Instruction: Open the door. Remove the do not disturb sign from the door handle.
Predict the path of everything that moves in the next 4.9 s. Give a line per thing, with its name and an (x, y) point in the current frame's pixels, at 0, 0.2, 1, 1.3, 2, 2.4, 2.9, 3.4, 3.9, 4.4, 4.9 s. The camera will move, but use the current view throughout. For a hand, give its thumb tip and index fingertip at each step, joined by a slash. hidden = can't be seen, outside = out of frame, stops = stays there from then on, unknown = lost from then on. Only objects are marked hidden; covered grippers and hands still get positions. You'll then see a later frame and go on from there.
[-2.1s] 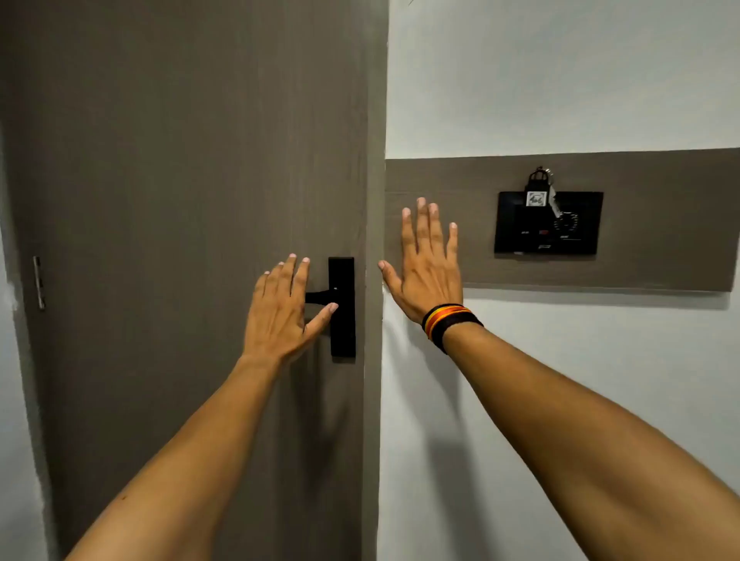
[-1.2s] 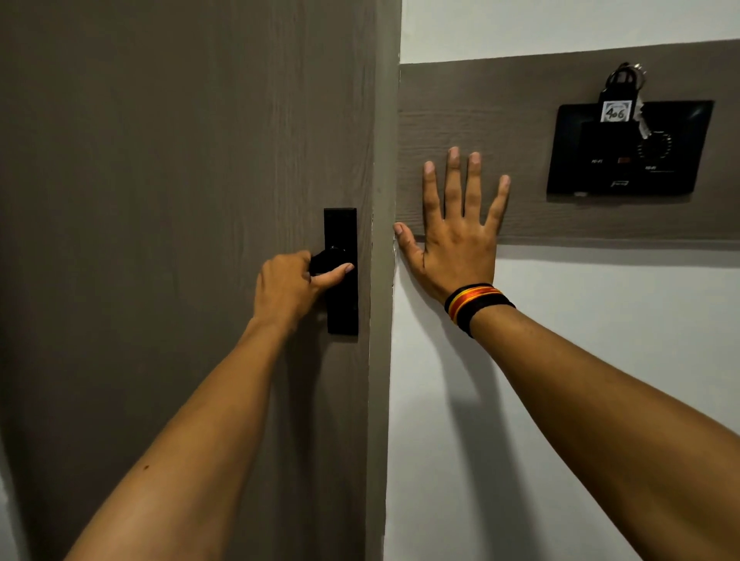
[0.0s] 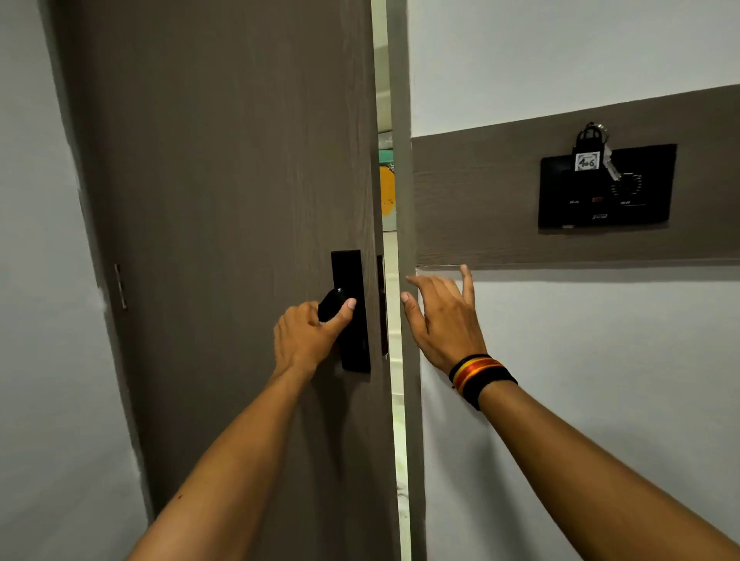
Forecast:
gray-brown wooden door: (237, 266) (226, 270) (122, 315) (67, 330) outside (6, 344) outside (15, 342) (26, 341) (72, 328) (159, 301)
white do not disturb sign: hidden hidden (208, 451) (137, 496) hidden hidden (47, 523) (141, 416) (160, 412) (321, 349) (445, 338)
left hand: (351, 300)/(315, 335) (323, 314)/(290, 335) (94, 372)/(79, 373) outside/(7, 383) outside outside outside outside outside (17, 398)/(29, 438) (242, 337)/(215, 375)
right hand: (406, 292)/(411, 281) (398, 294)/(398, 299) (191, 369)/(208, 376) (91, 425)/(110, 407) outside (32, 442)/(25, 473) (9, 384)/(18, 355) (77, 328)/(86, 315) (202, 334)/(209, 331) (329, 316)/(338, 286) (426, 283)/(440, 273)

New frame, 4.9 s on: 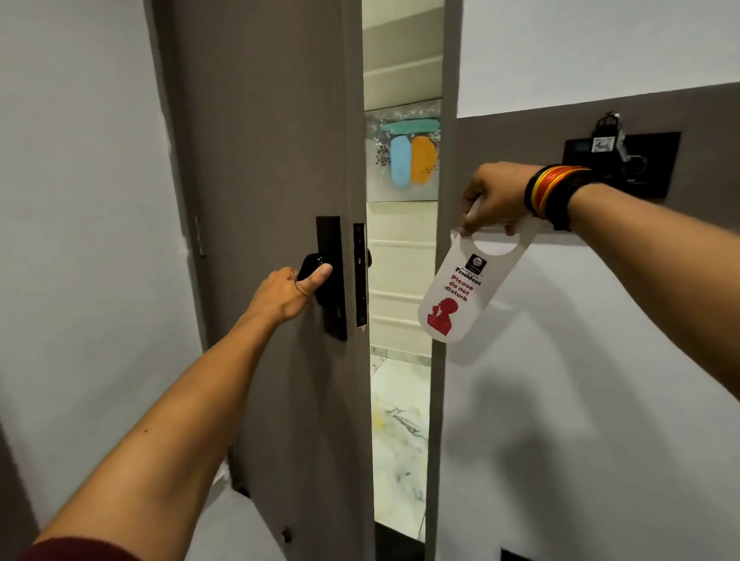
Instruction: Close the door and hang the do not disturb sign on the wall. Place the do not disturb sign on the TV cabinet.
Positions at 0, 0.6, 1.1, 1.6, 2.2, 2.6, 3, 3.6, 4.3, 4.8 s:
gray-brown wooden door: (275, 237) (329, 232) (331, 237) (331, 235) (335, 236) (335, 237) (333, 235) (313, 219) (313, 219) hidden
white do not disturb sign: (472, 274) (505, 248) (501, 250) (500, 247) (499, 247) (499, 246) (500, 247) (495, 241) outside outside
left hand: (332, 263)/(301, 296) (418, 247)/(380, 277) (422, 246)/(389, 272) (426, 245)/(394, 271) (427, 243)/(394, 270) (426, 248)/(387, 265) (425, 251)/(380, 262) (477, 235)/(481, 241) outside outside
right hand: (461, 235)/(472, 227) (504, 199)/(519, 199) (487, 208)/(500, 202) (492, 208)/(503, 205) (492, 207)/(502, 204) (491, 207)/(501, 203) (493, 207)/(501, 203) (480, 187)/(493, 185) outside outside

